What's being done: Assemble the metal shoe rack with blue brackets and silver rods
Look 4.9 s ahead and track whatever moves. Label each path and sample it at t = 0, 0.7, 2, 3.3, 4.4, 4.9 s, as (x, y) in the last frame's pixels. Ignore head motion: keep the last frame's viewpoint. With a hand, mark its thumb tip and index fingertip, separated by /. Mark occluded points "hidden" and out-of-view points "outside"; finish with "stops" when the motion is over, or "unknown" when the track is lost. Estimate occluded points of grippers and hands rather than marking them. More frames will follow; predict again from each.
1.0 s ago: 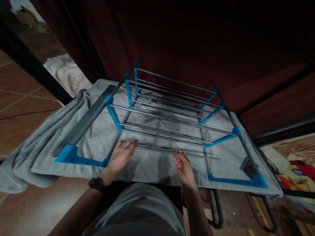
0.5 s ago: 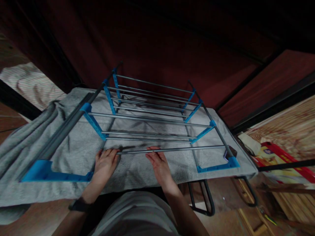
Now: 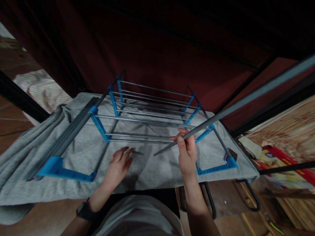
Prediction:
silver metal rod: (202, 127) (151, 149) (148, 156) (149, 158) (149, 158) (152, 158)
left hand: (131, 159)/(133, 150) (147, 174)/(156, 168) (135, 160)/(136, 157) (132, 164)/(130, 160) (122, 161)/(128, 156) (119, 162)/(125, 155)
right hand: (180, 138)/(178, 132) (169, 152)/(163, 146) (192, 154)/(193, 153) (193, 152)/(189, 152) (188, 157)/(185, 157) (184, 165)/(181, 163)

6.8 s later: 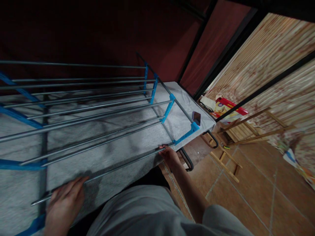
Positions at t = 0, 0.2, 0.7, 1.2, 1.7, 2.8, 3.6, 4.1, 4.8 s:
silver metal rod: (123, 165) (123, 165) (125, 164) (127, 161) (129, 160) (123, 162) (123, 149) (125, 135) (109, 151)
left hand: (81, 190)/(89, 175) (81, 191)/(90, 176) (82, 189)/(89, 179) (95, 183)/(104, 170) (101, 181)/(105, 171) (95, 184)/(104, 171) (88, 176)/(91, 169) (82, 177)/(78, 167) (83, 179)/(82, 166)
right hand: (164, 148)/(165, 146) (164, 148)/(165, 147) (162, 147)/(163, 145) (162, 143)/(161, 143) (162, 144)/(162, 143) (158, 144)/(157, 144) (138, 141)/(138, 138) (125, 135)/(123, 130) (114, 153)/(101, 148)

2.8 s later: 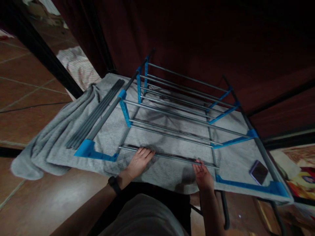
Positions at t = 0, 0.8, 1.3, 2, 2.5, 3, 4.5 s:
silver metal rod: (167, 157) (179, 148) (194, 139) (178, 144) (173, 148) (175, 147) (171, 148)
left hand: (147, 158)/(155, 153) (149, 149)/(151, 146) (149, 148)/(150, 139) (161, 152)/(158, 142) (153, 142)/(153, 143) (147, 143)/(149, 141) (134, 135)/(133, 133)
right hand: (202, 164)/(201, 163) (201, 152)/(198, 149) (214, 145)/(206, 138) (180, 148)/(175, 138) (183, 152)/(179, 146) (221, 159)/(229, 156) (212, 164)/(215, 160)

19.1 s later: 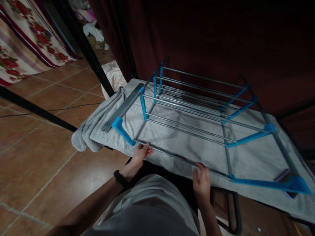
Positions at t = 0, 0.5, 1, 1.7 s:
left hand: (149, 144)/(148, 145) (140, 148)/(138, 149) (133, 144)/(133, 142) (131, 145)/(133, 140)
right hand: (196, 172)/(196, 165) (170, 155)/(166, 152) (168, 156)/(165, 153) (167, 160)/(163, 156)

